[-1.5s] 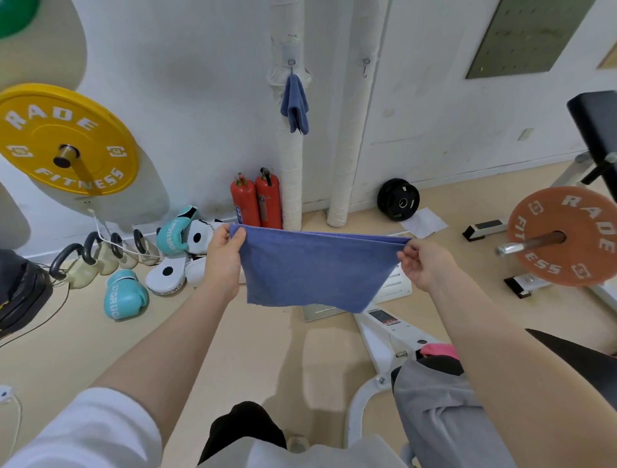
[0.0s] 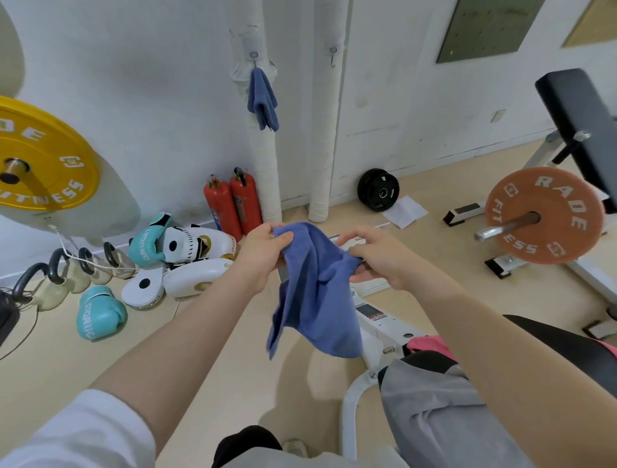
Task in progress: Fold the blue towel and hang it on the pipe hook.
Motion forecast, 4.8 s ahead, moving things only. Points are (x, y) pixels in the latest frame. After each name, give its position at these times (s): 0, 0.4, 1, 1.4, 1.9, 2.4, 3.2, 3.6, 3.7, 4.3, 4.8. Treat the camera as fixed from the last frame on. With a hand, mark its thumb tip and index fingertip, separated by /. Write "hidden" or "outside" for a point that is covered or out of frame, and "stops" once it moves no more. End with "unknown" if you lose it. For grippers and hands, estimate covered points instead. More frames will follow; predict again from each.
blue towel: (316, 290) (299, 273) (240, 281) (194, 244) (188, 274) (176, 289) (180, 261) (191, 234) (203, 234) (237, 242) (254, 269)
left hand: (288, 235)/(291, 230) (302, 224)/(307, 225) (245, 224)/(258, 214) (198, 202)/(209, 186) (145, 228)/(171, 221) (169, 246)/(157, 248) (154, 215)/(132, 219) (153, 188)/(175, 182) (153, 181)/(183, 171) (154, 154)/(213, 170) (240, 234)/(252, 236)
right hand: (353, 253)/(335, 245) (295, 235)/(296, 237) (235, 208)/(247, 208) (229, 258)/(239, 261) (215, 220)/(218, 227) (201, 246)/(222, 243) (213, 206)/(209, 201) (234, 166)/(223, 159) (239, 163)/(230, 156) (258, 202)/(245, 204) (319, 178)/(268, 201)

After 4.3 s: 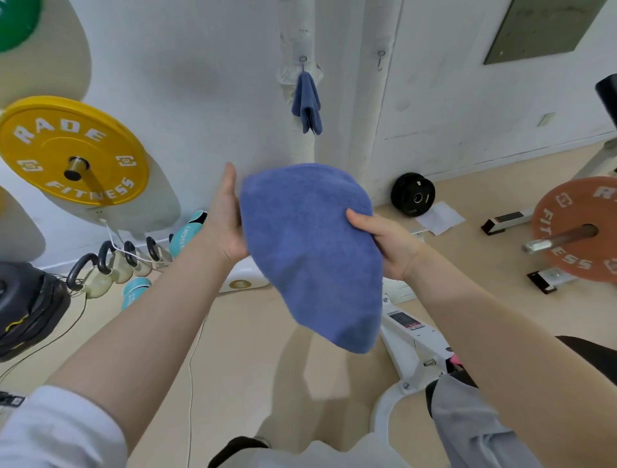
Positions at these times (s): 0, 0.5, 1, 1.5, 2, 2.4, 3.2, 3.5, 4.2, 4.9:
blue towel: (313, 251) (333, 281) (305, 262) (259, 171) (257, 109) (303, 94) (386, 71) (395, 49) (380, 57) (377, 72)
left hand: (239, 162)/(290, 179) (323, 244)/(330, 247) (279, 245)/(291, 239) (255, 177)/(266, 171) (252, 131)/(262, 134) (281, 118)/(285, 111) (380, 80)/(379, 85) (386, 57)/(388, 61) (372, 67)/(372, 72) (370, 81)/(371, 88)
right hand: (340, 213)/(321, 214) (398, 190)/(342, 211) (325, 255)/(322, 217) (300, 165)/(289, 174) (292, 103)/(288, 103) (319, 95)/(314, 98) (393, 82)/(389, 81) (402, 56)/(398, 58) (386, 63)/(386, 60) (383, 88)/(381, 91)

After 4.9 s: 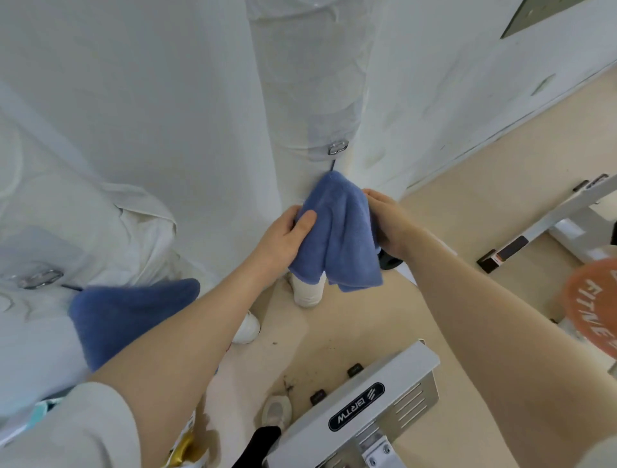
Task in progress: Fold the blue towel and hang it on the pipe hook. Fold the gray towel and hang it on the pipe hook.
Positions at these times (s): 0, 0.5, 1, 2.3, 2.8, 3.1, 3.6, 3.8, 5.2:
left hand: (316, 208)/(320, 221) (324, 235)/(333, 234) (314, 231)/(317, 242) outside unknown
right hand: (348, 198)/(344, 206) (351, 212)/(351, 213) (376, 207)/(367, 227) outside unknown

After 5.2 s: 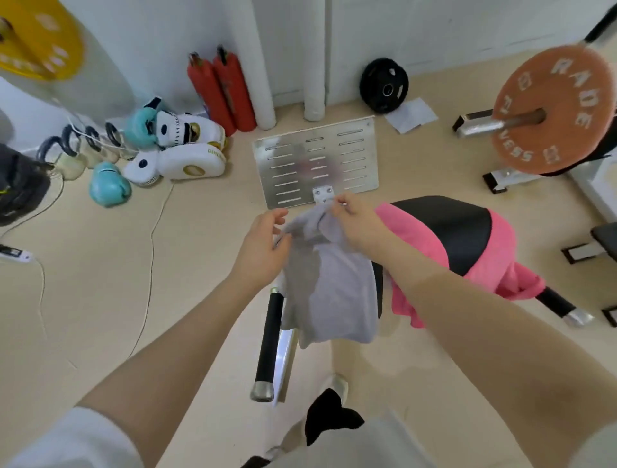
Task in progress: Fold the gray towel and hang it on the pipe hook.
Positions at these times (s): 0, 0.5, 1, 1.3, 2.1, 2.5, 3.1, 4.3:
gray towel: (326, 275) (301, 328) (270, 419) (261, 454) (413, 429) (431, 397) (477, 369) (486, 374)
left hand: (286, 235)/(284, 212) (298, 299)/(286, 230) (244, 400)/(261, 413) (189, 448)/outside (419, 409)/(446, 360) (468, 364)/(475, 354) (405, 336)/(381, 302) (507, 354)/(500, 314)
right hand: (332, 204)/(329, 207) (267, 264)/(257, 274) (274, 349)/(270, 346) (275, 453)/(264, 428) (413, 404)/(401, 391) (515, 441)/outside (549, 398)/(616, 409) (558, 343)/(533, 287)

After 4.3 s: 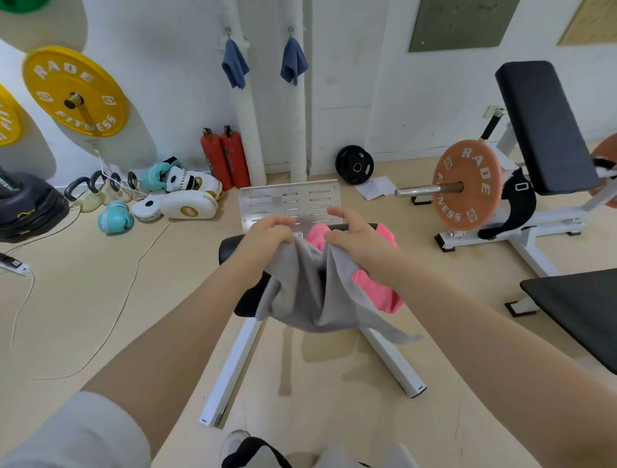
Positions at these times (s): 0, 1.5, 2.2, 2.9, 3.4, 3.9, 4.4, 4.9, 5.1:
gray towel: (318, 288) (221, 250) (218, 238) (197, 234) (197, 233) (251, 203) (280, 178) (263, 195) (252, 210)
left hand: (295, 235)/(299, 220) (236, 189)/(244, 192) (221, 182)/(227, 174) (174, 151)/(171, 154) (164, 159)/(159, 164) (198, 142)/(202, 142) (250, 131)/(253, 128) (212, 134)/(219, 131) (205, 144)/(211, 141)
right hand: (323, 232)/(324, 212) (227, 196)/(248, 210) (228, 200)/(244, 210) (220, 245)/(225, 251) (282, 229)/(280, 240) (322, 174)/(325, 185) (319, 164)/(329, 165) (312, 175)/(325, 179) (302, 200)/(310, 201)

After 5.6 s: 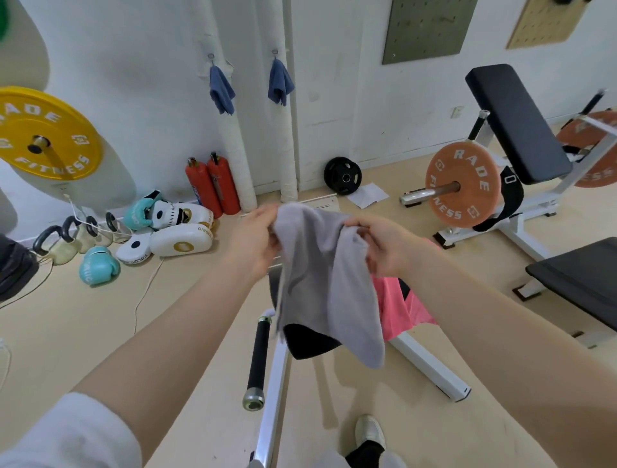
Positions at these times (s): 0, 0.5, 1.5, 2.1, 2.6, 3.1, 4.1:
gray towel: (326, 278) (317, 252) (308, 253) (313, 252) (311, 247) (312, 181) (303, 292)
left hand: (278, 208)/(287, 205) (306, 198)/(322, 192) (316, 197)/(333, 189) (310, 204)/(323, 188) (290, 189)/(300, 186) (282, 181)/(291, 178) (293, 296)/(298, 297)
right hand: (340, 226)/(348, 232) (342, 205)/(320, 220) (361, 218)/(358, 205) (386, 207)/(386, 212) (354, 193)/(340, 188) (346, 175)/(332, 172) (349, 291)/(335, 287)

